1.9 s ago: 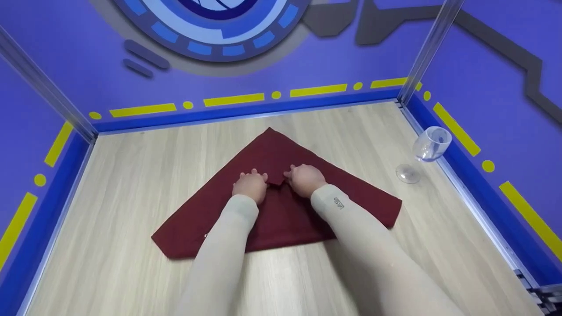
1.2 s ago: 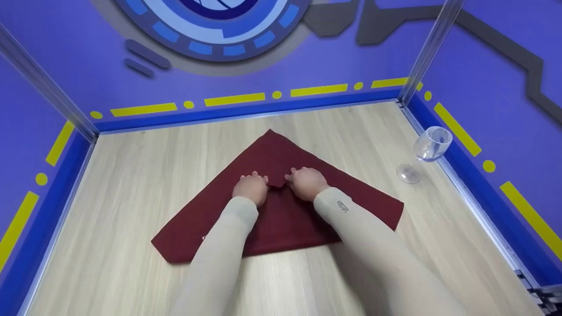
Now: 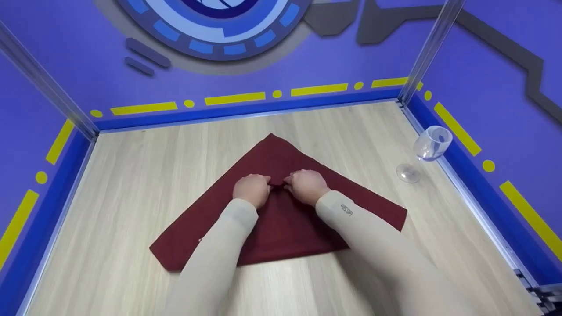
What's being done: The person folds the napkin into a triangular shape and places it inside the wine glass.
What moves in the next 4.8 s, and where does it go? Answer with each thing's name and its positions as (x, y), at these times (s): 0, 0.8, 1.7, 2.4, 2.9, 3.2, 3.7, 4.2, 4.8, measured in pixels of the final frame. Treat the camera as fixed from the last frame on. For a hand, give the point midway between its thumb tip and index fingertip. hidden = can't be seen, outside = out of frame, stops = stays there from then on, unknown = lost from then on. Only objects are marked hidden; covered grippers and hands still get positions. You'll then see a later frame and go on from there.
dark red cloth napkin: (278, 208) (279, 206) (279, 212) (280, 211) (279, 212) (280, 214) stops
left hand: (275, 186) (273, 178) (273, 182) (272, 173) (270, 174) (269, 176) (271, 180) (274, 182) (271, 177)
right hand: (289, 188) (287, 177) (288, 183) (287, 172) (289, 177) (289, 178) (290, 181) (292, 182) (288, 176)

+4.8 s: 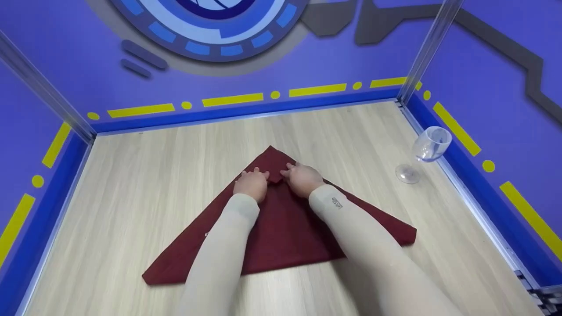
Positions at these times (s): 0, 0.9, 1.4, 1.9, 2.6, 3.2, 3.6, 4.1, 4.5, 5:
dark red cloth napkin: (279, 220) (279, 223) (279, 229) (279, 226) (280, 229) stops

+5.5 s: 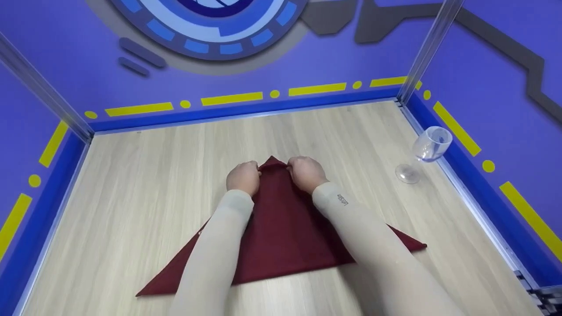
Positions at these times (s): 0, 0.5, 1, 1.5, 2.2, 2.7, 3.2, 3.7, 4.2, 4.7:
dark red cloth napkin: (279, 231) (279, 231) (279, 230) (280, 230) (278, 227) (279, 226) (278, 224) (278, 219) (276, 210) (276, 210)
left hand: (263, 177) (260, 177) (258, 174) (257, 175) (255, 174) (276, 209) unknown
right hand: (293, 173) (295, 171) (295, 170) (298, 171) (298, 173) (298, 205) (300, 218) (299, 213) (296, 205) (302, 212)

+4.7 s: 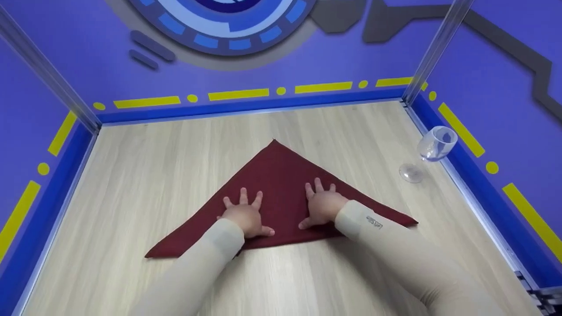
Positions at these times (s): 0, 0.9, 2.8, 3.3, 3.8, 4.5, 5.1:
dark red cloth napkin: (280, 205) (279, 194) (279, 192) (278, 191) (279, 190) (278, 188) (277, 185)
right hand: (306, 207) (304, 197) (304, 195) (304, 195) (303, 194) (302, 193) (316, 193)

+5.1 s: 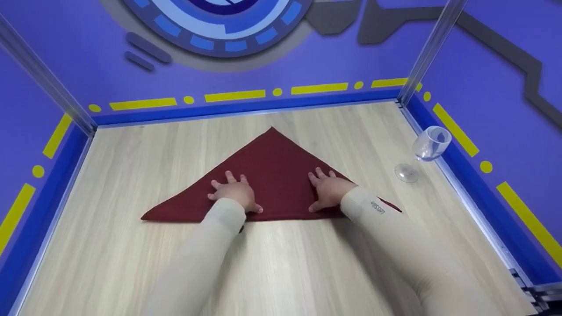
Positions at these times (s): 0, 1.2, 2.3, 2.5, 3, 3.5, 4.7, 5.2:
dark red cloth napkin: (274, 185) (274, 184) (272, 183) (272, 183) (272, 180) (273, 177) (273, 174) (275, 172)
left hand: (257, 195) (244, 199) (202, 198) (201, 196) (223, 192) (234, 192) unknown
right hand: (312, 194) (312, 196) (332, 199) (333, 197) (332, 199) (331, 198) (321, 197) unknown

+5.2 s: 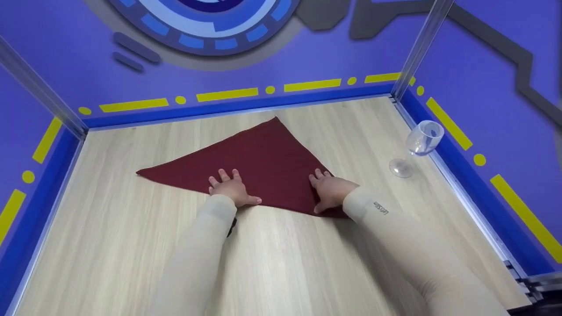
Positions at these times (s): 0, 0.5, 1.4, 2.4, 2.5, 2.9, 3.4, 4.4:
left hand: (251, 187) (270, 190) unknown

